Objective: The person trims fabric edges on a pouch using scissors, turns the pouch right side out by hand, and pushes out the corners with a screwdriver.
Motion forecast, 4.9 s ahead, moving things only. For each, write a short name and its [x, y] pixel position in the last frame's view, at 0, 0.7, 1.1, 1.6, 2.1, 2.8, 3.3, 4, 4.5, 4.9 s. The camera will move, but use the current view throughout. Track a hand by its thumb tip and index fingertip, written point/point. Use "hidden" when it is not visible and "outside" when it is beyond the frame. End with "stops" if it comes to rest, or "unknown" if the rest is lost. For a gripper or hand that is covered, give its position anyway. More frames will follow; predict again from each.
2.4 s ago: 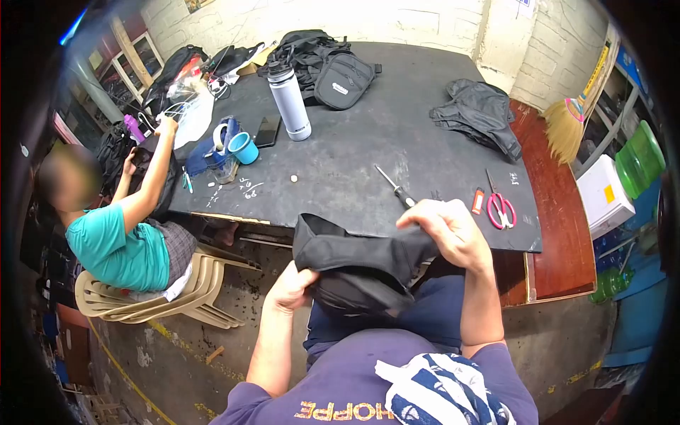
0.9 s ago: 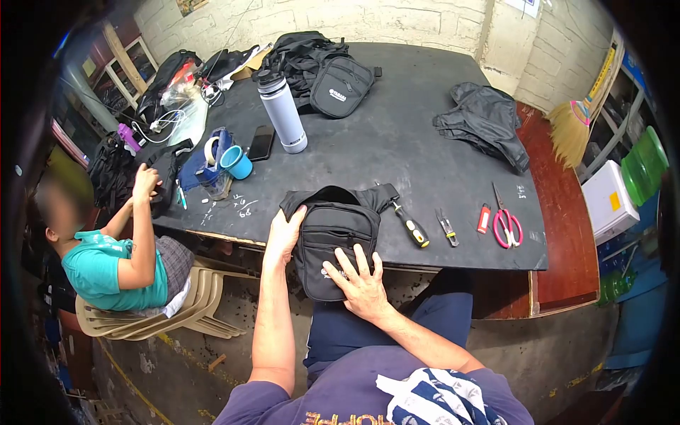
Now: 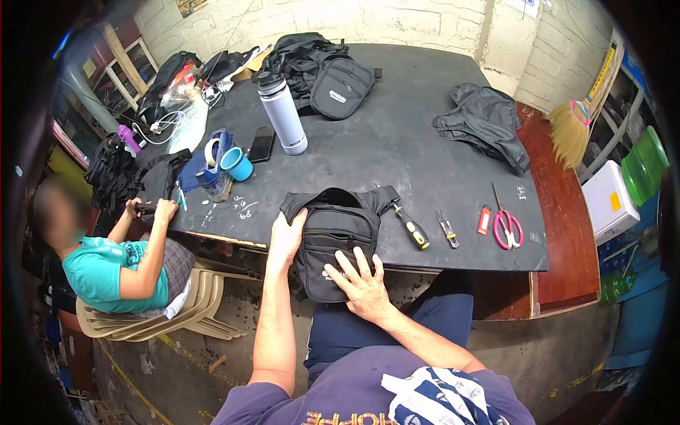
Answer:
black leg bag with straps and white logo: [335, 243] [334, 243] [334, 244] [347, 206] [483, 110] [612, 142] [620, 150] [619, 159] [513, 20] [320, 48]
left hand: [306, 210]/[302, 204] [305, 210]/[301, 204] [305, 210]/[302, 204] [247, 223]/[281, 230] [295, 213]/[301, 216] [312, 218]/[310, 218] [315, 220]/[313, 220] [320, 219]/[316, 221] stops

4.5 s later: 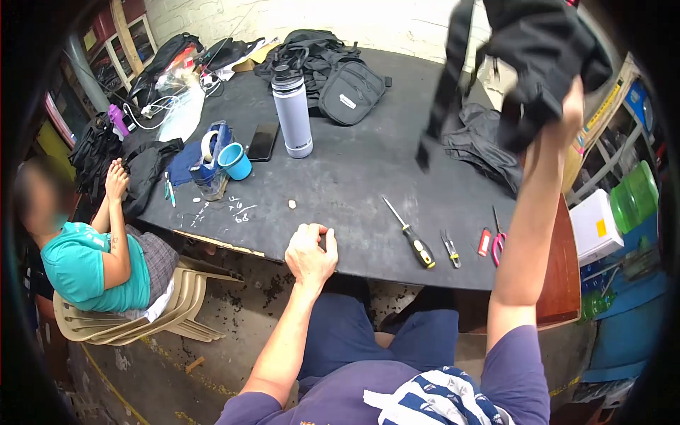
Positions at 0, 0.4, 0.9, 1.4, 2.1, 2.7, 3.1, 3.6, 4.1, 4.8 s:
black leg bag with straps and white logo: [544, 58] [340, 48] [340, 65] stops
dark gray inside-out pouch: [480, 143] [480, 143] [480, 143] [480, 143] [489, 142] [408, 103] [302, 200] [340, 220] [362, 250] [363, 243]
black and yellow screwdriver: [411, 235] [411, 235] [411, 235] [411, 235] [411, 235] [411, 235] [411, 235] [465, 212] [480, 213] [480, 213]
left hand: [330, 231]/[324, 233] [328, 231]/[322, 233] [332, 234]/[325, 236] [329, 234]/[324, 236] [332, 231]/[326, 234] [401, 240]/[410, 229] [358, 230]/[368, 217] [381, 240]/[386, 238] [407, 286]/[412, 284] [430, 282]/[429, 279]
right hand: [553, 65]/[547, 47] [364, 10]/[373, 11] outside [620, 361]/[615, 359] [514, 156]/[525, 156] [455, 160]/[459, 146] [410, 255]/[411, 240] [468, 233]/[467, 223] [429, 291]/[423, 292] [504, 254]/[515, 250]

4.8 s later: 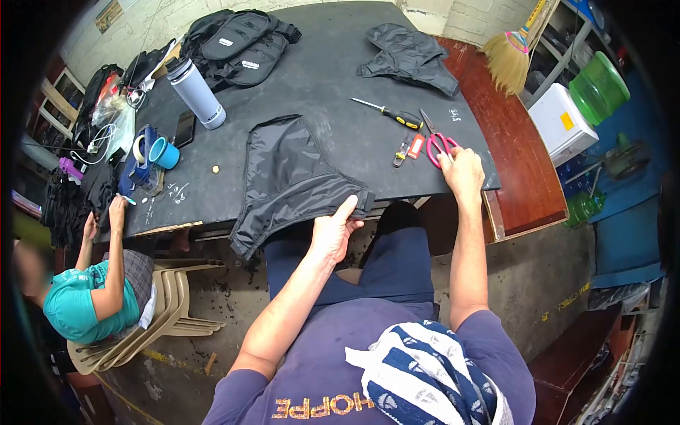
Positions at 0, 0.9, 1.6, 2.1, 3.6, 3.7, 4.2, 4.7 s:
dark gray inside-out pouch: [289, 183] [292, 180] [292, 177] [292, 178] [288, 168] [290, 156] [297, 147] [294, 145]
pink-handled scissors: [438, 143] [398, 183] [413, 204] [375, 229] [389, 224] [392, 223] [385, 234] [394, 222]
left hand: [353, 197]/[353, 195] [355, 192]/[363, 197] [359, 177]/[356, 180] [357, 187]/[356, 193] [353, 195]/[349, 194] [347, 184]/[340, 183] [343, 172]/[343, 175] [324, 178]/[318, 168]
right hand: [441, 153]/[455, 147] [405, 185]/[412, 198] [407, 218]/[416, 224] [368, 232]/[362, 236] [380, 226]/[384, 246] [386, 225]/[387, 244] [375, 238]/[379, 248] [383, 224]/[384, 237]

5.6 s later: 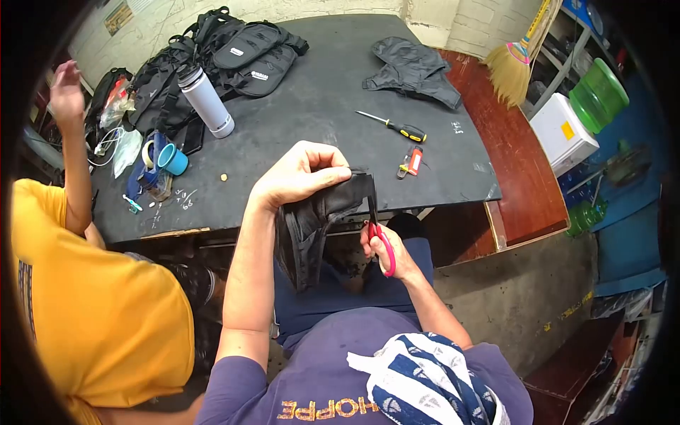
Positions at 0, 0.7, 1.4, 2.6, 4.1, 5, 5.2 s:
dark gray inside-out pouch: [314, 223] [315, 223] [313, 229] [315, 172] [321, 198] [281, 199] [282, 199]
pink-handled scissors: [376, 231] [368, 228] [374, 236] [414, 230] [410, 208] [361, 230] [363, 230]
left hand: [347, 174]/[344, 181] [355, 171]/[350, 178] [360, 189]/[353, 191] [301, 95]/[300, 102] [353, 229]/[363, 236] [303, 212]/[317, 212] [305, 213]/[321, 216]
right hand: [369, 240]/[363, 243] [364, 242]/[353, 237] [362, 243]/[366, 249] [403, 233]/[399, 250] [384, 218]/[390, 217] [354, 241]/[349, 242] [357, 238]/[350, 242]

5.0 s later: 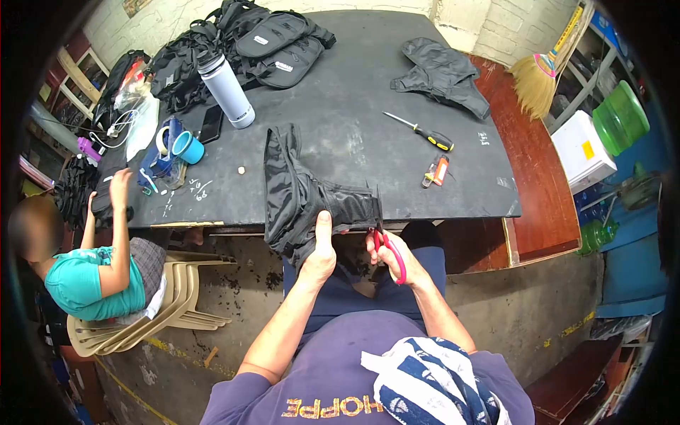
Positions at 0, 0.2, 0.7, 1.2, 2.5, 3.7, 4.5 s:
dark gray inside-out pouch: [302, 200] [303, 200] [303, 199] [301, 191] [224, 176] [305, 210] [304, 211]
pink-handled scissors: [382, 239] [386, 240] [384, 241] [385, 245] [386, 248] [397, 236] [397, 239]
left hand: [324, 215]/[339, 216] [328, 217]/[343, 221] [336, 217]/[343, 215] [327, 207]/[323, 190] [307, 169]/[292, 198] [366, 224]/[380, 205] [361, 225]/[379, 207]
right hand: [376, 251]/[369, 249] [379, 249]/[371, 250] [374, 251]/[372, 251] [383, 257]/[381, 262] [373, 252]/[377, 263] [389, 231]/[384, 248] [386, 237]/[388, 258]

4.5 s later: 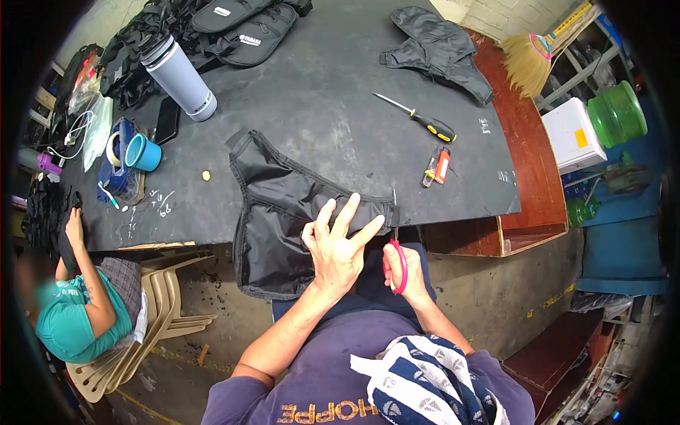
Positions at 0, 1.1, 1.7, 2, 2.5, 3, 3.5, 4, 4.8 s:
dark gray inside-out pouch: [287, 221] [279, 212] [275, 211] [272, 206] [266, 216] [266, 216] [268, 233] [281, 271] [283, 283]
pink-handled scissors: [395, 248] [419, 255] [416, 254] [482, 207] [484, 157] [490, 172] stops
red lighter: [442, 166] [442, 166] [442, 166] [442, 166] [442, 166] [449, 174] [388, 243] [355, 263] [363, 250]
left hand: [356, 237]/[378, 218] [345, 234]/[367, 219] [374, 215]/[375, 196] [367, 218]/[365, 188] [339, 227]/[341, 195] [342, 241]/[342, 207] [347, 249]/[340, 216] [292, 307]/[280, 275] [353, 315]/[351, 296]
right hand: [384, 247]/[385, 267] [404, 259]/[416, 274] [406, 260]/[430, 264] [473, 215]/[490, 222] [478, 162]/[493, 158] [451, 183]/[457, 168] [375, 243]/[380, 241] [326, 290]/[329, 276] [349, 256]/[348, 257]

